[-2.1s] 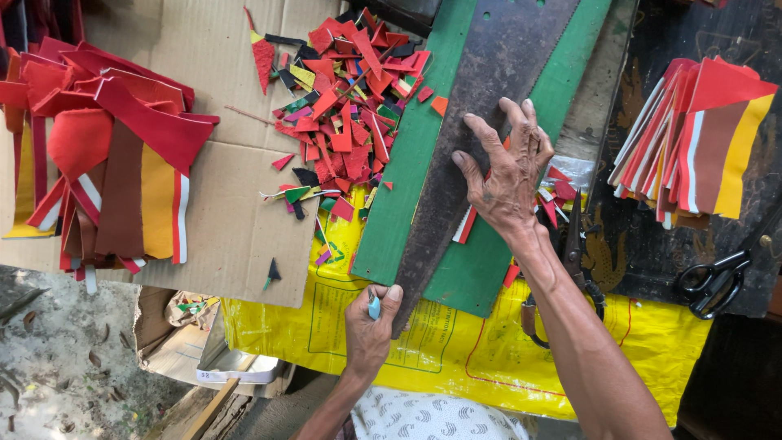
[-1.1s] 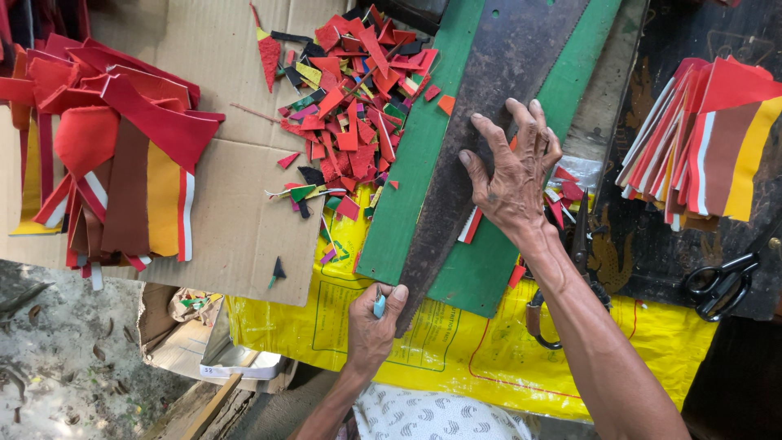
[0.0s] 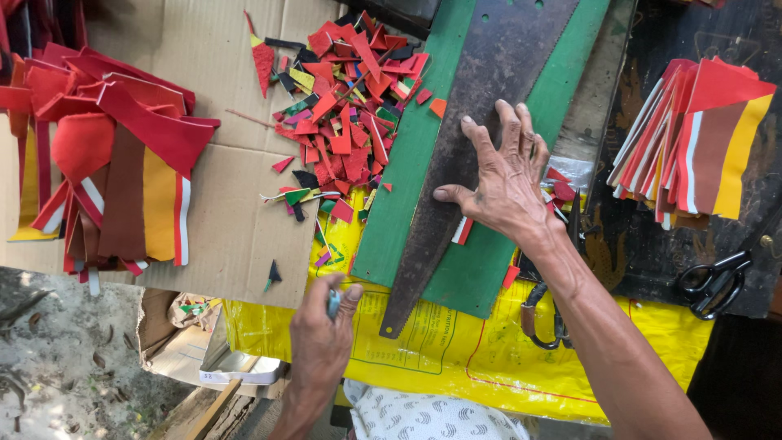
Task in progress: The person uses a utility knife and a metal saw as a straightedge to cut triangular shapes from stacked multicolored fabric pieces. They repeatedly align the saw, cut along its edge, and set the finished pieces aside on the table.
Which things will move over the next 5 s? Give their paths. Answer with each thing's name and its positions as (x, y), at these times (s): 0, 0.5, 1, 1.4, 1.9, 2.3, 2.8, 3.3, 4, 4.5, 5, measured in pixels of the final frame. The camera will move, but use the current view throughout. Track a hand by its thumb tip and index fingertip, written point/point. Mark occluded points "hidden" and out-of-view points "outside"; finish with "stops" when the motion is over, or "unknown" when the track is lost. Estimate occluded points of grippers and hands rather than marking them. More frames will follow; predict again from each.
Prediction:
light blue utility knife: (334, 303) (424, 158) (442, 124) (442, 128) (436, 152) (441, 124) (440, 124) (433, 153) (437, 134) (415, 115) (362, 140)
left hand: (358, 287)/(346, 275) (428, 163)/(431, 151) (447, 127)/(446, 139) (442, 135)/(438, 143) (435, 165)/(431, 167) (442, 129)/(441, 131) (441, 125)/(440, 130) (435, 160)/(433, 162) (439, 138)/(436, 144) (431, 115)/(420, 116) (383, 142)/(370, 146)
right hand: (437, 199)/(464, 123) (451, 190)/(459, 115) (456, 183)/(457, 114) (457, 182)/(456, 112) (456, 183)/(458, 113) (458, 184)/(457, 112) (459, 181)/(458, 109) (455, 182)/(458, 111) (457, 182)/(457, 111) (451, 181)/(454, 111) (447, 173)/(457, 111)

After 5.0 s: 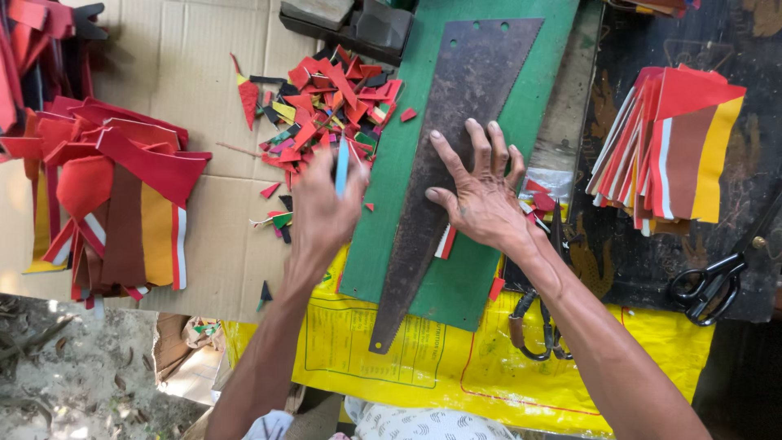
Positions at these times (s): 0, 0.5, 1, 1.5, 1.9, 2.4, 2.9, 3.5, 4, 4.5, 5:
handleless metal saw blade: (442, 174) (419, 151) (348, 125) (367, 130) (415, 137) (454, 148) (453, 159) stops
light blue utility knife: (342, 167) (302, 299) (181, 232) (218, 236) (289, 275) (364, 325) (364, 322) stops
striped fabric piece with orange end: (445, 240) (431, 218) (404, 247) (417, 249) stops
left hand: (362, 169)/(351, 173) (334, 302)/(319, 306) (212, 213)/(216, 205) (254, 228)/(261, 219) (318, 273)/(327, 262) (385, 316)/(393, 314) (384, 315)/(390, 316) (389, 315)/(396, 308) stops
right hand: (430, 193)/(434, 135) (460, 184)/(457, 152) (457, 200)/(445, 195) (456, 279)/(481, 220) (442, 256)/(467, 206) (457, 238)/(480, 192) (476, 226)/(478, 157) (453, 229)/(471, 164) (454, 244)/(469, 158) stops

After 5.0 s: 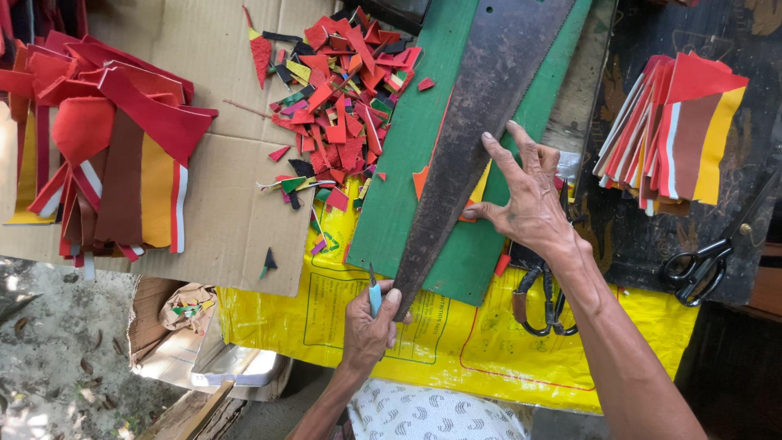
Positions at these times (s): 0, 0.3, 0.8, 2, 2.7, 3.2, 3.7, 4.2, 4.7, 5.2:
handleless metal saw blade: (466, 137) (466, 137) (465, 137) (464, 134) (479, 117) stops
light blue utility knife: (375, 301) (376, 299) (376, 300) (374, 302) (360, 215) (441, 119) (443, 122) (437, 136) (426, 184) (422, 199)
left hand: (395, 293)/(400, 287) (396, 293)/(402, 287) (397, 294)/(405, 289) (395, 295)/(403, 293) (362, 225)/(365, 203) (443, 126)/(444, 119) (444, 124)/(441, 129) (438, 143)/(433, 151) (426, 195)/(422, 198) (417, 214)/(420, 201)
right hand: (464, 221)/(486, 141) (465, 220)/(487, 140) (442, 191)/(459, 125) (437, 203)/(454, 127) (446, 190)/(453, 116) (454, 194)/(456, 111) (451, 192)/(457, 109) (453, 191)/(455, 110) (441, 204)/(458, 110) (437, 203)/(458, 108)

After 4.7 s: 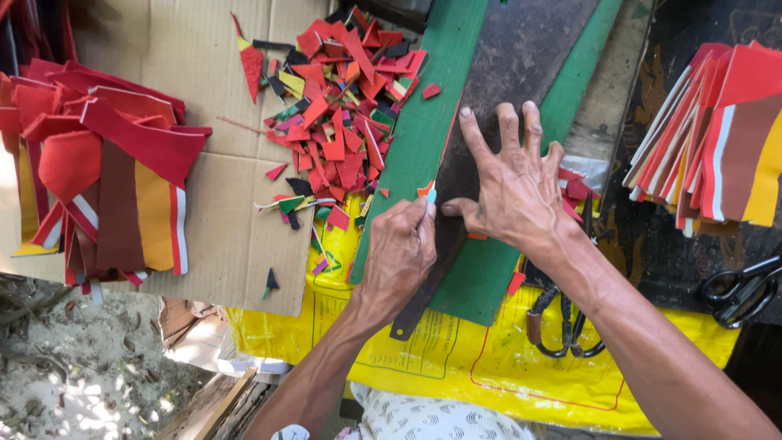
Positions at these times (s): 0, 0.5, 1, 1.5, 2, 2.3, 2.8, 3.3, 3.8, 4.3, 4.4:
light blue utility knife: (431, 198) (427, 213) (415, 257) (347, 117) (380, 42) (366, 24) (362, 17) (363, 8) (391, 32) (382, 34) (370, 70)
left hand: (431, 210)/(427, 212) (422, 229)/(426, 216) (414, 260)/(418, 255) (342, 95)/(363, 100) (378, 27)/(388, 66) (369, 22)/(378, 67) (361, 22)/(355, 23) (371, 31)/(371, 28) (367, 36)/(372, 37) (385, 36)/(388, 47) (376, 19)/(384, 43)
right hand: (449, 216)/(468, 114) (445, 216)/(468, 111) (445, 211)/(468, 107) (440, 226)/(460, 120) (433, 216)/(455, 106) stops

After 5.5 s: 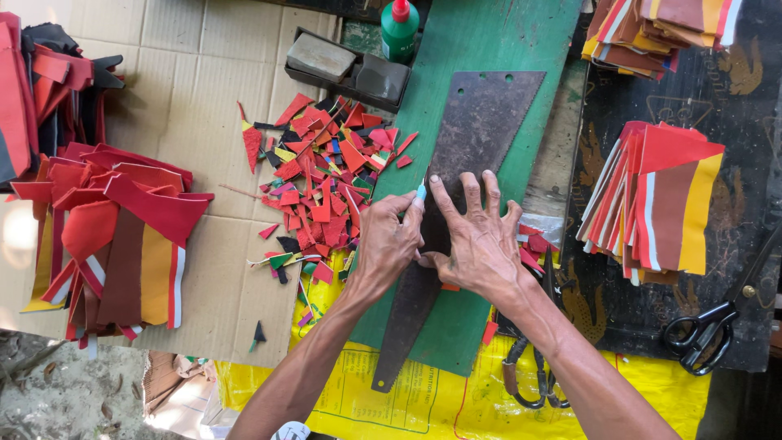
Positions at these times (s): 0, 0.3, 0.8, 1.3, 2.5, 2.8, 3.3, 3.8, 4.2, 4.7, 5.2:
light blue utility knife: (420, 193) (423, 195) (421, 198) (408, 256) (397, 307) (407, 247) (413, 230) (414, 234) (413, 253) (407, 285) (395, 251)
left hand: (422, 200)/(427, 193) (423, 196)/(423, 196) (420, 204)/(420, 207) (407, 265)/(407, 267) (396, 320)/(397, 313) (404, 257)/(406, 248) (411, 239)/(415, 235) (413, 242)/(412, 242) (412, 261)/(413, 261) (402, 304)/(405, 300) (408, 256)/(395, 251)
right hand: (427, 262)/(436, 179) (427, 265)/(437, 180) (428, 266)/(435, 182) (428, 264)/(438, 181) (427, 264)/(440, 181) (427, 274)/(435, 203) stops

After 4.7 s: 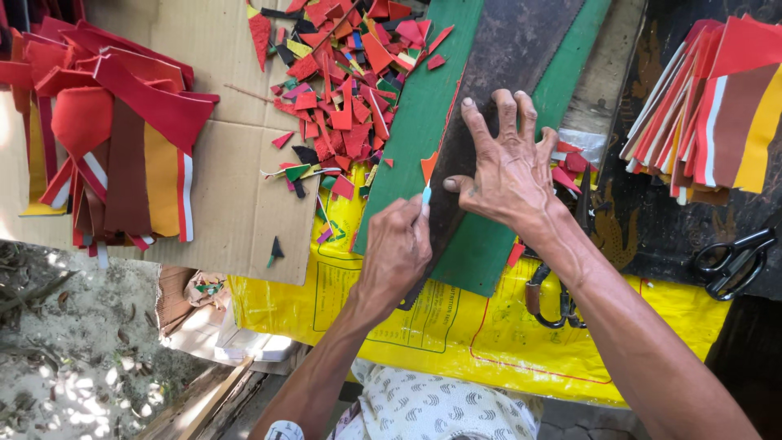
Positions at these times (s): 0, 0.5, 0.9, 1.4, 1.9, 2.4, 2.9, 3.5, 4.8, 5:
handleless metal saw blade: (478, 120) (478, 120) (478, 120) (481, 109) (422, 53) (438, 63) (442, 72) (489, 42) (424, 66) (424, 66)
light blue utility knife: (426, 197) (415, 158) (360, 175) (383, 274) (221, 201) (289, 207) (410, 151) (347, 178) (249, 109) (337, 155)
striped fabric piece with orange end: (483, 188) (483, 188) (483, 188) (483, 188) (472, 144) (517, 204) (498, 232) outside (731, 127) (731, 127)
striped fabric piece with crimson top: (150, 149) (150, 149) (150, 149) (150, 149) (150, 149) (150, 149) (150, 149) (150, 149) (344, 117) (450, 158)
triangular orange fabric offcut: (428, 166) (428, 161) (403, 130) (371, 92) (371, 92) (371, 92) (371, 92) (371, 92) hidden hidden
left hand: (421, 217)/(424, 213) (430, 164)/(415, 159) (377, 183)/(363, 191) (409, 291)/(387, 286) (270, 198)/(247, 200) (310, 210)/(297, 213) (455, 153)/(428, 152) (379, 182)/(367, 180) (297, 119)/(292, 126) (360, 161)/(343, 138)
right hand: (451, 189)/(466, 104) (450, 185)/(466, 101) (441, 177)/(469, 96) (500, 138)/(524, 101) (474, 113)/(512, 60) (513, 156)/(517, 145) (505, 186)/(509, 168) (756, 164)/(750, 162) (513, 215)/(528, 189) (505, 216)/(513, 193)

